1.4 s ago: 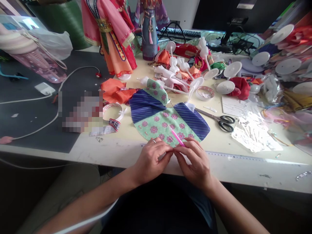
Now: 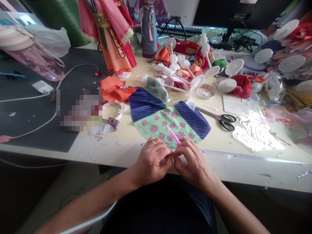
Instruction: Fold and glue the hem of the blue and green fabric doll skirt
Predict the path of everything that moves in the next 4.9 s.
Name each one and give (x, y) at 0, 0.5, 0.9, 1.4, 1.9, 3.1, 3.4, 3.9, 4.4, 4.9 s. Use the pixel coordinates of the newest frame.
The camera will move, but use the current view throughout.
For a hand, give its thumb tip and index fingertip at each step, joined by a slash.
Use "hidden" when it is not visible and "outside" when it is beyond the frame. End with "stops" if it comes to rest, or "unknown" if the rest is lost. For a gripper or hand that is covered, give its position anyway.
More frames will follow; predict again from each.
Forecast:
pink glue pen: (176, 138) (185, 138) (184, 138) (180, 138) (180, 139) (181, 151) (183, 156) (182, 156) (183, 157) (185, 154)
left hand: (170, 154)/(171, 158) (172, 151)/(176, 153) (173, 149)/(174, 144) (172, 145)/(169, 136) (171, 144)/(168, 134) (163, 137)/(160, 128) (163, 137)/(159, 128) (163, 137)/(160, 129) (163, 138)/(160, 129) (160, 138)/(160, 131)
right hand: (177, 154)/(175, 156) (181, 154)/(179, 155) (179, 151)/(174, 149) (180, 153)/(171, 146) (178, 155)/(171, 145) (182, 159)/(177, 149) (184, 165)/(179, 157) (184, 164)/(178, 157) (185, 164)/(179, 156) (188, 161)/(182, 154)

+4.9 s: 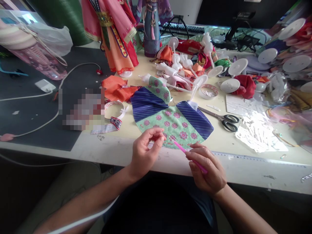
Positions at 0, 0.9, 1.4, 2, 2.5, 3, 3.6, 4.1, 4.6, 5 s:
left hand: (163, 138)/(163, 131) (165, 139)/(166, 142) (166, 141)/(167, 142) (170, 144)/(172, 144) (171, 145)/(173, 143) (171, 146)/(174, 144) (170, 143)/(173, 143) stops
right hand: (191, 162)/(186, 155) (189, 157)/(183, 155) (188, 158)/(183, 157) (188, 157)/(184, 155) (189, 155)/(184, 154) stops

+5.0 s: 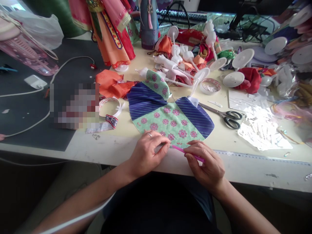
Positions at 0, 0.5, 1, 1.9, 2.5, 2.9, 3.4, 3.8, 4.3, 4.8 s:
pink glue pen: (187, 153) (186, 153) (190, 156) (193, 159) (186, 138) (183, 137) (183, 136) stops
right hand: (187, 153)/(184, 154) (187, 155)/(184, 154) (191, 159)/(188, 158) (195, 162)/(190, 159) (184, 152)/(171, 143) (183, 153)/(171, 144) (183, 152)/(171, 145) (183, 152)/(172, 145) (179, 151)/(173, 145) (179, 152)/(173, 144)

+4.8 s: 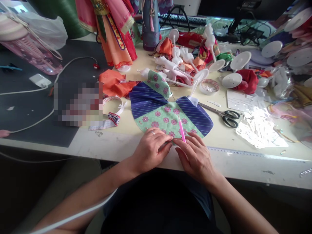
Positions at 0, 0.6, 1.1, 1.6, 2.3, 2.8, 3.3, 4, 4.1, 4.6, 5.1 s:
pink glue pen: (182, 132) (186, 135) (194, 141) (196, 149) (195, 150) stops
left hand: (171, 142)/(174, 140) (169, 140)/(172, 141) stops
right hand: (179, 148)/(173, 141) (187, 151)/(178, 143) (192, 150)/(188, 140) (200, 157)/(193, 147) (198, 158)/(191, 149) stops

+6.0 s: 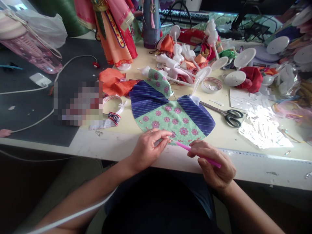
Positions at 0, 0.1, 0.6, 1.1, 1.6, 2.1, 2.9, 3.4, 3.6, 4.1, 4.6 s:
pink glue pen: (197, 153) (197, 153) (201, 147) (195, 142) (191, 141) (192, 141) (198, 140) (197, 141) (197, 142) (205, 143) (212, 134)
left hand: (168, 138)/(172, 135) (169, 139)/(172, 136) (168, 138)/(171, 135) (170, 141)/(173, 140) (172, 142)/(173, 142) (173, 143)/(174, 142) (175, 146)/(176, 141) (175, 146)/(177, 139) (175, 146)/(178, 139) stops
right hand: (198, 160)/(191, 151) (198, 159)/(191, 151) (202, 151)/(198, 145) (195, 143)/(193, 141) (192, 142)/(190, 141) (191, 142)/(189, 140) (198, 142)/(195, 139) (196, 145)/(193, 140) (196, 146)/(192, 141) (204, 148)/(202, 139) (211, 143)/(210, 134)

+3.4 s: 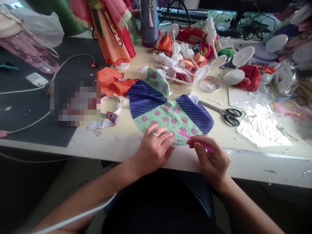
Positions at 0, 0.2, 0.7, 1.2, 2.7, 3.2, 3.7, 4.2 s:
pink glue pen: (195, 140) (195, 141) (203, 142) (211, 133) (207, 136) (199, 137) (194, 140) (195, 141)
right hand: (195, 144)/(192, 139) (195, 145)/(191, 141) (203, 147)/(200, 138) (210, 142)/(208, 133) (203, 142)/(202, 134) (196, 143)/(193, 137) (191, 144)/(188, 139) (192, 145)/(188, 139)

